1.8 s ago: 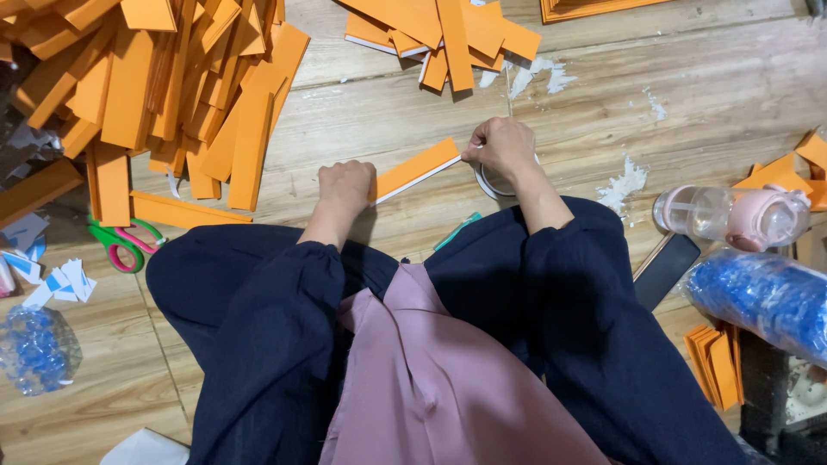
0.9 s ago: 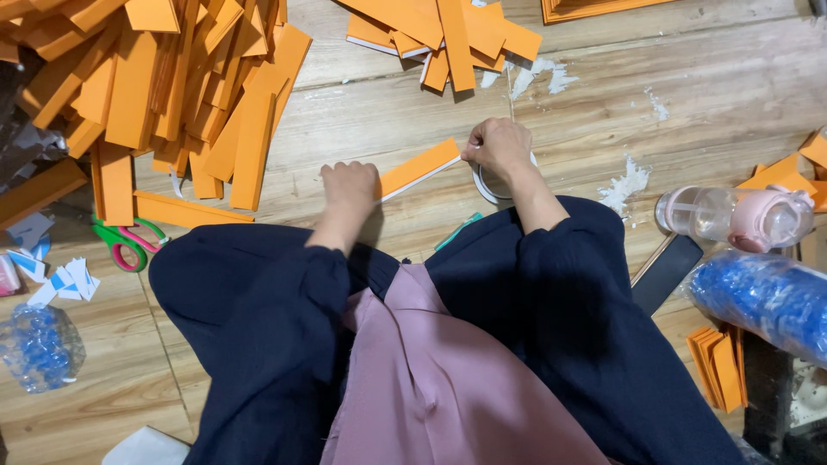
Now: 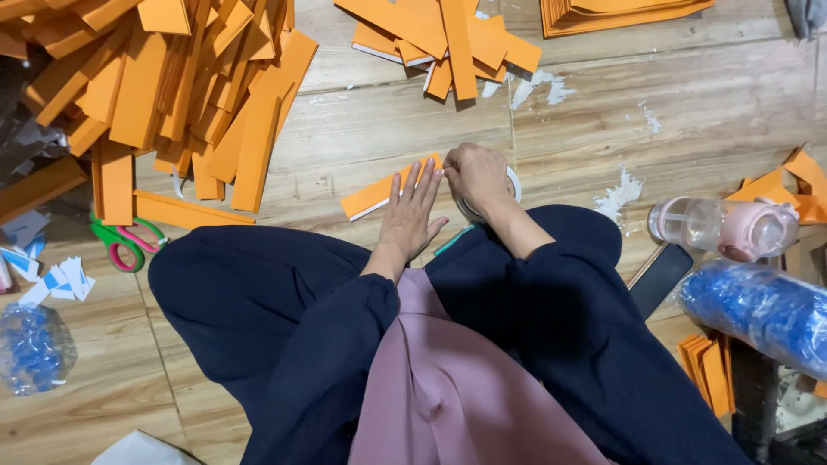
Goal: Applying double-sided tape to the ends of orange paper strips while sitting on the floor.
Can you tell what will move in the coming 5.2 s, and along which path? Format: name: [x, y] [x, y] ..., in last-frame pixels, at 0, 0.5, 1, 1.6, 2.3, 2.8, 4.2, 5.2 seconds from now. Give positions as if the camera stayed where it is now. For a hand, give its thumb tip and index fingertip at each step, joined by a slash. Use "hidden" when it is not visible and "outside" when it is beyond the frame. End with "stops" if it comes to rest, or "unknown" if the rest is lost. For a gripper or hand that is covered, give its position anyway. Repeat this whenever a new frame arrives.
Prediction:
orange paper strip: [389, 189] [387, 190] [370, 210] [399, 129] [489, 23] stops
orange paper strip: [256, 152] [256, 152] [256, 152] [256, 152] [362, 134] [374, 142] [387, 153] [387, 147]
white double-sided tape roll: [488, 192] [509, 156] [495, 206] [489, 199] [437, 201] [411, 207] [401, 214] [409, 203]
left hand: [449, 221]/[439, 172] [449, 222]/[440, 174] [425, 136]/[410, 137] [415, 141]/[407, 138] [354, 177]/[347, 177] [362, 192]/[357, 175] [354, 194]/[355, 190] [356, 199]/[360, 177]
right hand: [449, 170]/[452, 166] [455, 155]/[457, 143] [452, 160]/[461, 145] [452, 159]/[459, 153] [421, 182]/[422, 171] [380, 187]/[383, 186] [361, 200]/[368, 199] [362, 199]/[372, 195]

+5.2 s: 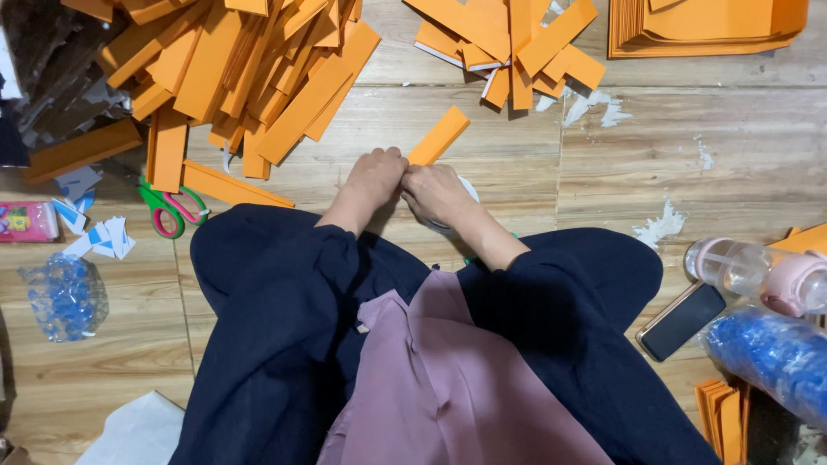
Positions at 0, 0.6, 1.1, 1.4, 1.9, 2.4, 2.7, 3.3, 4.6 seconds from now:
orange paper strip: [432, 145] [430, 147] [433, 144] [433, 143] [431, 142] [430, 144] [429, 143] [424, 158] [413, 170]
white double-sided tape roll: [447, 204] [490, 152] [510, 147] [509, 147] [506, 147] [503, 146] [503, 147] [510, 189] [536, 170]
left hand: [392, 193]/[399, 172] [391, 195]/[399, 170] [389, 181]/[397, 169] [388, 184]/[397, 169] [386, 185]/[397, 169] [386, 185]/[397, 169] [387, 188]/[397, 169] [473, 218]/[474, 168] [478, 220]/[468, 165]
right hand: [400, 194]/[410, 191] [450, 150]/[456, 145] [468, 128]/[477, 125] [472, 123]/[475, 121] [469, 120]/[472, 118] [469, 119]/[473, 116] [468, 119]/[472, 117] [478, 158]/[484, 160] [481, 154]/[482, 149]

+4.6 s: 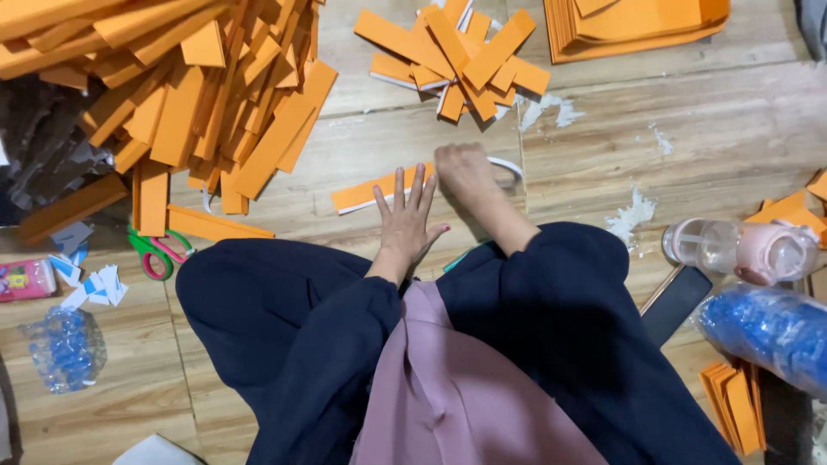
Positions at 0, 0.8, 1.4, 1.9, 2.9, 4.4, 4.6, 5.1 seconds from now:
orange paper strip: [382, 189] [455, 45] stops
orange paper strip: [273, 146] [273, 146] [302, 121] [400, 153] [344, 175] [376, 164] [379, 156] [360, 173]
white double-sided tape roll: [495, 174] [475, 223] [489, 175] [496, 164] stops
green and pink scissors: [154, 249] [154, 249] [154, 249] [147, 248] [100, 334] stops
left hand: [450, 228]/[433, 177] [327, 104]/[327, 73] [297, 170]/[290, 158] [177, 249]/[155, 230] [365, 193]/[363, 187] [358, 189]/[351, 177] [375, 202]/[363, 171] [355, 205]/[334, 180]
right hand: [445, 166]/[445, 161] [433, 187]/[445, 166] [473, 142]/[497, 108] [453, 176]/[460, 144] [367, 205]/[374, 195] [373, 191]/[369, 193] [374, 187]/[369, 186] [370, 193]/[379, 185]

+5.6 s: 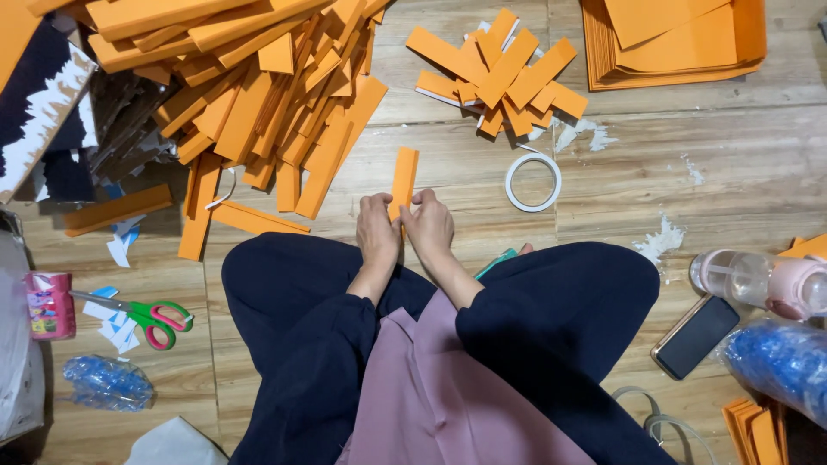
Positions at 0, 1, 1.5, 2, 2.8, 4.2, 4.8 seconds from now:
orange paper strip: [403, 189] [408, 189] [405, 185] [432, 196] stops
white double-sided tape roll: [532, 182] [532, 182] [532, 182] [491, 197] [426, 251] [426, 247] [497, 191]
left hand: [398, 218]/[387, 199] [389, 193]/[385, 193] [387, 208]/[378, 202] [403, 218]/[400, 209] [394, 229]/[394, 222] [390, 220]/[398, 214] [390, 216]/[400, 211]
right hand: [405, 206]/[416, 203] [412, 194]/[410, 194] [454, 180]/[453, 179] [507, 183]/[506, 173] [403, 232]/[407, 228] [400, 231]/[404, 232] [460, 186]/[466, 183]

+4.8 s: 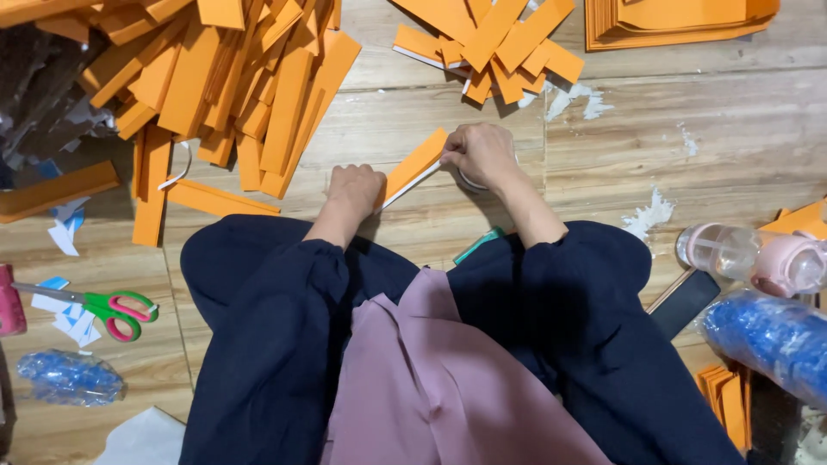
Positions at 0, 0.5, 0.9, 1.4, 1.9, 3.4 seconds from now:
orange paper strip: [412, 167] [415, 167] [415, 166] [413, 167] [414, 165] [390, 185]
white double-sided tape roll: [483, 165] [495, 166] [493, 170] [492, 171] [490, 171] [510, 176]
left hand: [368, 191]/[379, 185] [364, 190]/[376, 186] [365, 191]/[377, 186] [365, 201]/[376, 185] [372, 211]/[374, 193] [468, 225]/[445, 173]
right hand: [443, 158]/[450, 155] [454, 146]/[460, 143] [456, 144]/[459, 141] [455, 142]/[457, 140] [457, 140]/[461, 141] [455, 167]/[462, 161]

